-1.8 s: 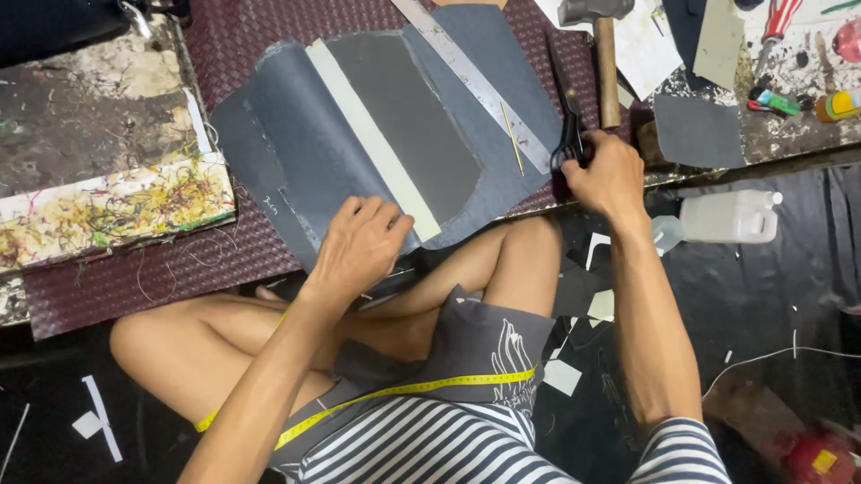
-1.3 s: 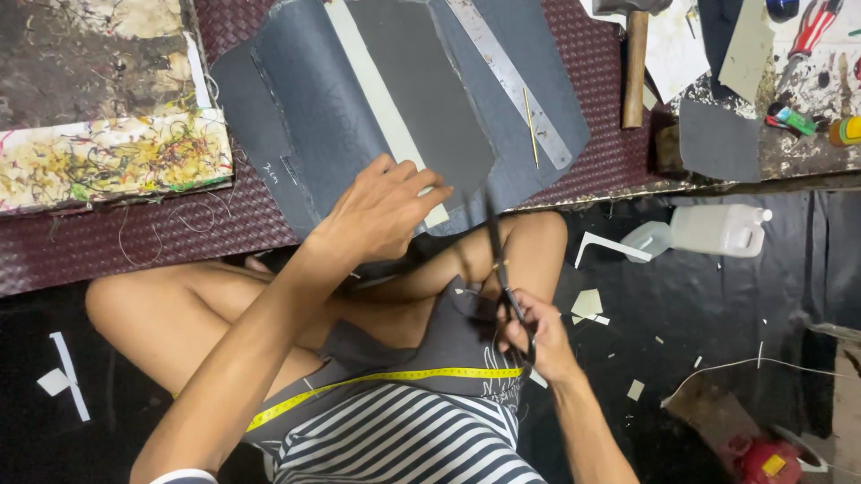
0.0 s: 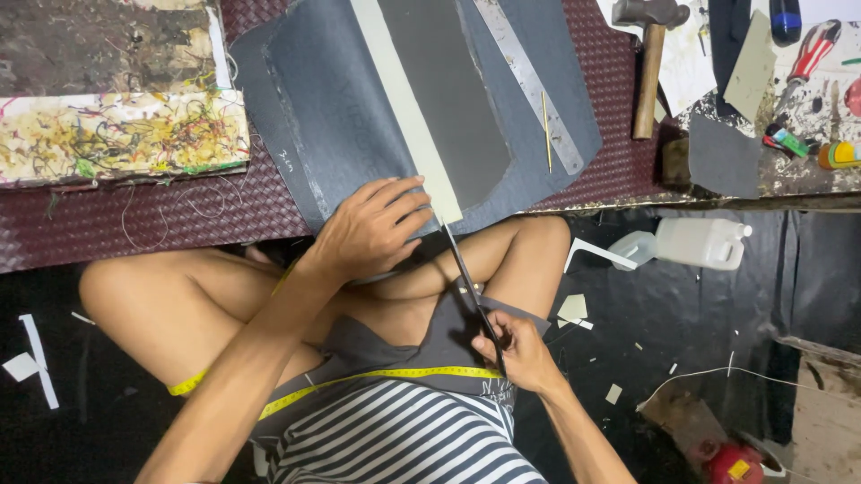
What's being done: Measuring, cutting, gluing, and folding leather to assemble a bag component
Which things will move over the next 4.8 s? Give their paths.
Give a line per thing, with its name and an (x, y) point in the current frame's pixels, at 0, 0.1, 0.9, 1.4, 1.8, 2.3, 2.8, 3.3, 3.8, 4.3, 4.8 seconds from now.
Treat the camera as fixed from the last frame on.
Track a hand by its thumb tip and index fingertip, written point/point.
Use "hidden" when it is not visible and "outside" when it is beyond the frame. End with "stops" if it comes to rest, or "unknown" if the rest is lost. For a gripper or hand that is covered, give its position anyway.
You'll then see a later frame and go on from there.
left hand: (424, 236)/(431, 208) (426, 237)/(431, 209) (427, 233)/(426, 206) (427, 233)/(428, 206) (428, 235)/(427, 208) (418, 241)/(427, 212) (409, 180)/(427, 161) (395, 193)/(405, 162) (399, 195)/(409, 162) (396, 199)/(407, 155) (397, 197)/(405, 155)
right hand: (470, 343)/(489, 348) (470, 344)/(488, 347) (483, 335)/(490, 351) (467, 342)/(489, 351) (467, 338)/(490, 352) (466, 339)/(494, 356) (465, 336)/(489, 350) (470, 336)/(499, 354) (465, 336)/(488, 348) (467, 331)/(492, 348) (465, 325)/(493, 344)

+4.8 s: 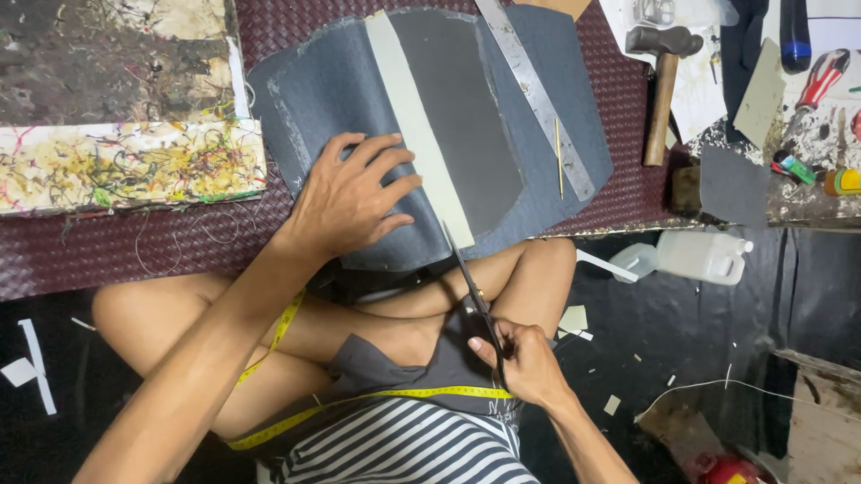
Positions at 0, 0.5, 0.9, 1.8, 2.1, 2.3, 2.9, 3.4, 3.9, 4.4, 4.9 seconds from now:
black-handled scissors: (474, 292) (468, 278) (466, 269) (452, 239) (448, 230) (446, 221) (440, 191) (435, 171) (426, 148) (418, 126) (414, 114)
black leather flap panel: (394, 138) (393, 136) (392, 133) (393, 124) (391, 120) (390, 118) (392, 109) (391, 102) stops
left hand: (407, 217)/(416, 177) (406, 215)/(415, 166) (405, 215)/(414, 163) (407, 210)/(411, 148) (407, 206)/(409, 137) (404, 206)/(408, 133) (411, 191)/(399, 112) (410, 188)/(399, 105) stops
right hand: (471, 342)/(499, 360) (467, 331)/(492, 349) (464, 317)/(485, 339) (448, 285)/(473, 312) (447, 277)/(471, 308) (440, 268)/(467, 299) (435, 239)/(463, 271) (432, 221)/(460, 256) (424, 197)/(452, 235) (412, 176)/(442, 218) (408, 161)/(435, 203)

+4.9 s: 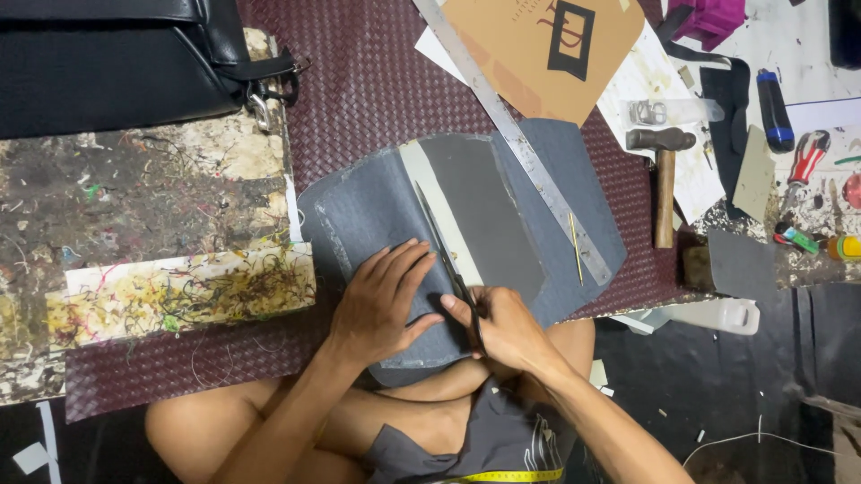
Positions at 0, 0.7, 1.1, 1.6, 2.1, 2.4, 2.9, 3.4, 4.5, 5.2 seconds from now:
black-handled scissors: (448, 257) (443, 242) (439, 231) (438, 229) (441, 223) (447, 234) (439, 221) (438, 216) (576, 213) (576, 213)
black leather flap panel: (425, 247) (426, 249) (426, 250) (426, 250) (427, 249) (426, 250) (426, 250) (426, 250) (420, 245) (443, 259)
cream backing strip: (452, 238) (452, 238) (452, 238) (452, 238) (452, 238) (452, 238) (452, 238) (452, 238) (452, 238) (606, 373)
left hand: (441, 312)/(434, 254) (443, 312)/(436, 252) (443, 311)/(436, 254) (444, 313)/(434, 256) (441, 311)/(424, 278) (441, 311)/(422, 282) (441, 314)/(423, 283) (441, 313)/(422, 283) (447, 310)/(426, 284) (437, 311)/(430, 283)
right hand: (445, 300)/(470, 333) (439, 288)/(466, 320) (434, 276)/(460, 308) (434, 274)/(461, 303) (438, 266)/(464, 295) (444, 275)/(470, 305) (438, 262)/(463, 292) (437, 268)/(462, 292) (491, 299)/(505, 267) (656, 413)/(649, 401)

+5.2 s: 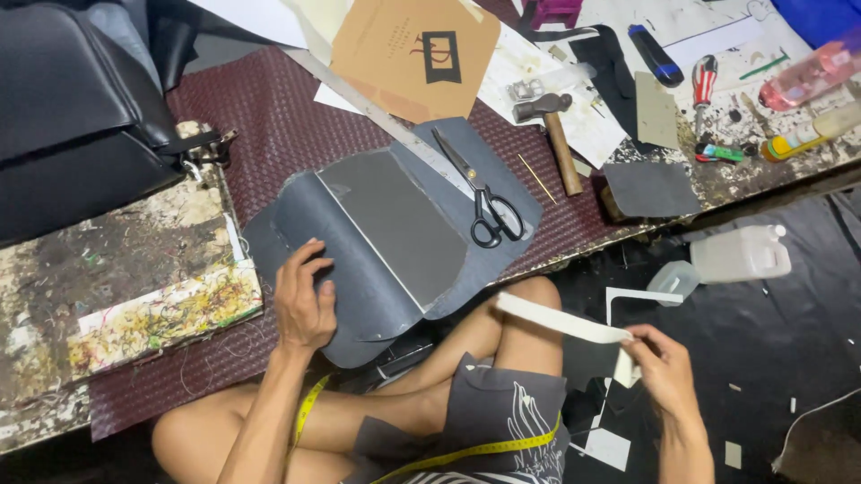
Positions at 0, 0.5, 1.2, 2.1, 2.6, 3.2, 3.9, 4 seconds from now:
black leather flap panel: (361, 253) (365, 258) (369, 276) (392, 312) (395, 315) (396, 302) (401, 311) (401, 312)
left hand: (330, 278)/(330, 263) (318, 370)/(312, 376) (354, 382)/(359, 371) (305, 358)/(298, 338) (299, 347)/(302, 338) (291, 359)/(259, 331) (271, 374)/(230, 326) (267, 372)/(226, 327)
right hand: (628, 345)/(620, 337) (580, 358)/(587, 339) (417, 355)/(411, 357) (469, 312)/(468, 291) (476, 310)/(472, 300) (494, 294)/(490, 288) (506, 303)/(525, 252) (506, 304)/(525, 253)

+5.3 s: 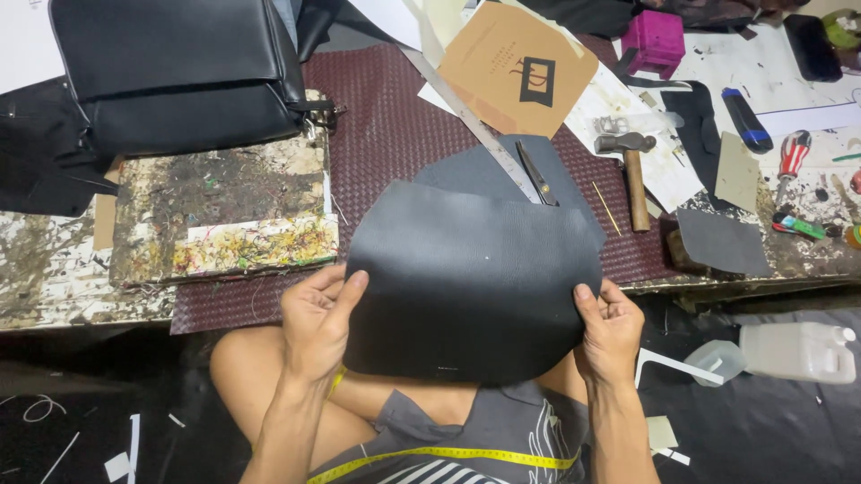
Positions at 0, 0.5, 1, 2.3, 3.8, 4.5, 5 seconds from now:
black leather flap panel: (474, 284) (459, 297) (456, 295) (462, 289) (493, 251) (472, 264) (465, 275)
left hand: (361, 279)/(365, 270) (366, 292)/(361, 272) (362, 284)/(361, 272) (361, 272)/(369, 276) (379, 272)/(357, 226) (360, 264)/(344, 215) (360, 261)/(343, 225)
right hand: (581, 286)/(581, 280) (566, 307)/(561, 290) (571, 302)/(560, 291) (577, 285)/(570, 289) (594, 280)/(603, 243) (586, 283)/(606, 235) (585, 275)/(612, 221)

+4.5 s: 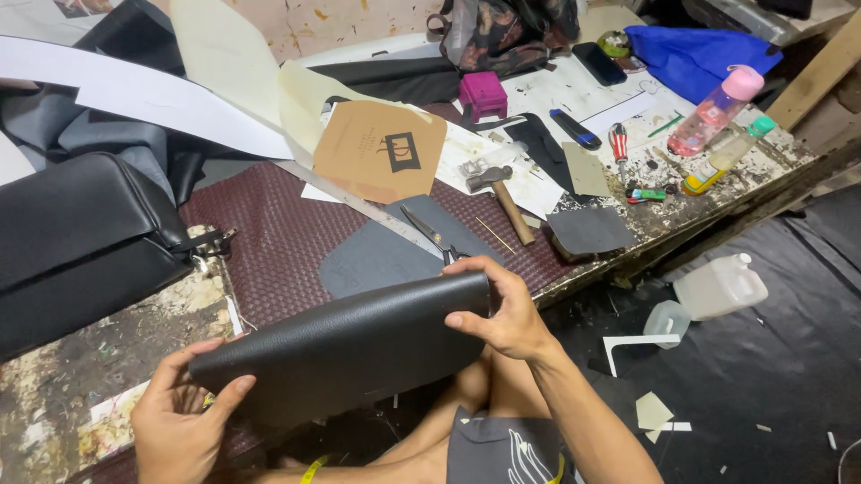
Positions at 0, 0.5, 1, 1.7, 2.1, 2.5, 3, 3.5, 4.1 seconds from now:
black leather flap panel: (350, 347) (344, 360) (350, 339) (338, 327) (329, 322) (332, 316) (357, 310) (352, 314) (349, 324)
left hand: (247, 388)/(218, 346) (243, 386)/(219, 357) (252, 391)/(213, 354) (249, 396)/(212, 357) (236, 407)/(173, 355) (219, 412)/(185, 350) (236, 388)/(172, 326) (227, 416)/(149, 337) (218, 379)/(190, 336)
right hand: (450, 325)/(451, 278) (443, 319)/(450, 265) (453, 323)/(461, 277) (448, 346)/(458, 279) (444, 351)/(452, 279) (442, 348)/(452, 279) (462, 303)/(463, 262) (466, 317)/(470, 261) (461, 293)/(456, 251)

